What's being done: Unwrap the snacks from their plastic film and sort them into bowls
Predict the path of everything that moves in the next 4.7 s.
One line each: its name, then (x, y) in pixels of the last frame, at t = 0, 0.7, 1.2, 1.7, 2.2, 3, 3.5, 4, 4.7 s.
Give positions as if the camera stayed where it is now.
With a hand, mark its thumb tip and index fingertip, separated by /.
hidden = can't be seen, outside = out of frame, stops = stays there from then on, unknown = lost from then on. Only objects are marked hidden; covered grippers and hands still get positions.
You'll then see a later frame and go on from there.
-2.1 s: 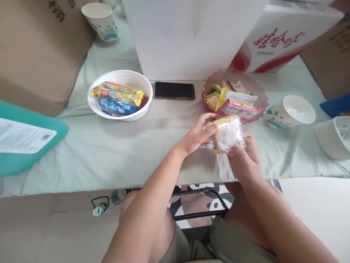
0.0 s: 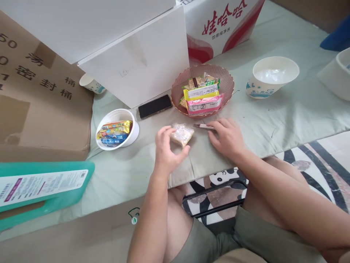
bunch of small yellow snack packets: (182, 134) (182, 143) (183, 137) (184, 137) (182, 147) (189, 153) (190, 144) (206, 132) (220, 54)
clear plastic film: (182, 133) (176, 143) (185, 136) (185, 137) (177, 149) (186, 164) (177, 157) (175, 152) (173, 145)
white utility knife: (206, 126) (216, 128) stops
left hand: (186, 146)/(177, 133) (162, 136)/(157, 137) (152, 138)/(151, 136) (168, 139)/(169, 142) (170, 141)/(170, 150) (174, 147)/(167, 154) (168, 139)/(169, 144) unknown
right hand: (209, 132)/(205, 127) (191, 143)/(190, 143) (222, 129)/(219, 131) (208, 129)/(203, 130) (190, 152)/(180, 147) (209, 158)/(196, 160) (191, 154)/(181, 137) (208, 136)/(202, 125) (211, 71)/(217, 50)

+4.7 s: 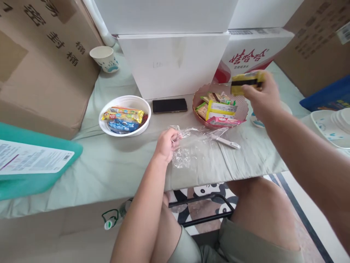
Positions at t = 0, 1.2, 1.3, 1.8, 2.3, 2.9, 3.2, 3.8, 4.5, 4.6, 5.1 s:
bunch of small yellow snack packets: (247, 83) (228, 95) stops
clear plastic film: (192, 146) (193, 156) (192, 157) (196, 156) (198, 152) (199, 156) (196, 149) (193, 149) (196, 146) (196, 150) (194, 151)
left hand: (178, 134)/(171, 141) (162, 136)/(156, 129) (173, 147)/(169, 142) (188, 177)/(199, 168) (182, 168)/(192, 152) (181, 167)/(180, 153) (167, 162)/(171, 162) (165, 146)/(155, 141) (166, 147)/(161, 148) (165, 145)/(161, 148) (164, 150)/(161, 152)
right hand: (236, 93)/(244, 79) (220, 168)/(218, 168) (219, 170)/(216, 170) (215, 162)/(213, 168) (220, 182)/(210, 169) (223, 166)/(225, 170) (222, 149)/(221, 155) (222, 147)/(222, 151) (223, 143)/(223, 144) stops

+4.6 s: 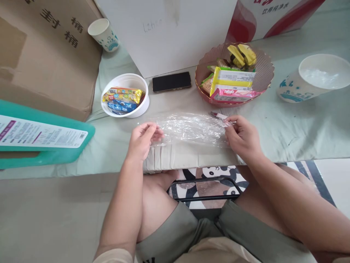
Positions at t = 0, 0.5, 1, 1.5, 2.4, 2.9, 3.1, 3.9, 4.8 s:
clear plastic film: (190, 129) (189, 131) (185, 141) (187, 146) (189, 139) (184, 138) (184, 143) (194, 137) (199, 136)
left hand: (158, 124)/(156, 128) (158, 129)/(157, 132) (151, 137)/(149, 141) (146, 136)/(142, 128) (175, 147)/(180, 128) (195, 159)/(196, 137) (196, 164)/(202, 159) (179, 129)/(175, 131) (187, 125)/(184, 132)
right hand: (223, 124)/(225, 125) (226, 124)/(225, 123) (220, 129)/(219, 125) (226, 129)/(223, 125) (200, 142)/(197, 128) (203, 144)/(201, 137) (210, 138)/(207, 135) (210, 149)/(211, 144) (210, 125)/(204, 119)

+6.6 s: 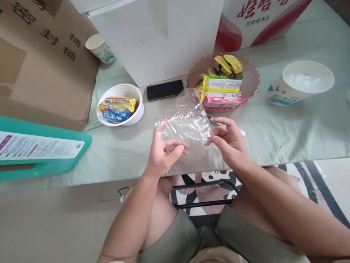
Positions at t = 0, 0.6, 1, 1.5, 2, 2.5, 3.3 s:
clear plastic film: (187, 126) (192, 136) (197, 136) (220, 160) (210, 147) (212, 140) (230, 137)
left hand: (185, 145)/(173, 125) (183, 144)/(166, 130) (187, 149)/(186, 135) (189, 159)/(190, 163) (199, 124)/(191, 126) (205, 134)/(197, 130) (208, 132)/(198, 130)
right hand: (210, 137)/(212, 119) (206, 134)/(213, 108) (207, 145)/(200, 140) (247, 166)/(253, 152) (249, 118)/(242, 112) (221, 128)/(222, 124) (239, 130)/(234, 129)

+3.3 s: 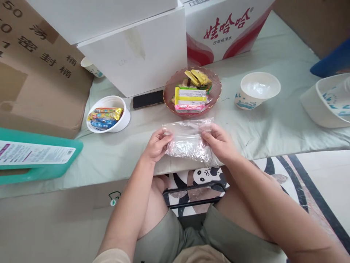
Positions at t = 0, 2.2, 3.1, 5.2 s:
bunch of small yellow snack packets: (197, 77) (197, 77) (197, 77) (305, 4)
clear plastic film: (188, 140) hidden (263, 77) (311, 57)
pink translucent scalloped bowl: (192, 92) (192, 92) (192, 92) (303, 19)
white paper bowl with blue print: (258, 91) (258, 91) (258, 91) (285, 73)
right hand: (199, 134)/(198, 134) (226, 111)/(227, 113) (209, 116)/(209, 118) (264, 91)/(260, 87)

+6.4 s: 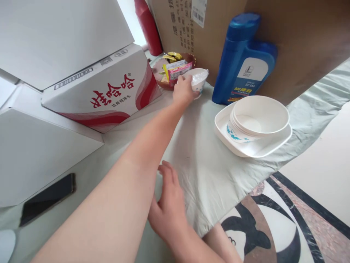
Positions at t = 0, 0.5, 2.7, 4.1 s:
clear plastic film: (200, 76) (179, 80) hidden hidden
white paper bowl with blue print: (196, 81) (185, 87) stops
left hand: (197, 95)/(193, 81) (157, 135)/(151, 136) unknown
right hand: (153, 188)/(154, 168) (143, 199)/(145, 199) outside outside

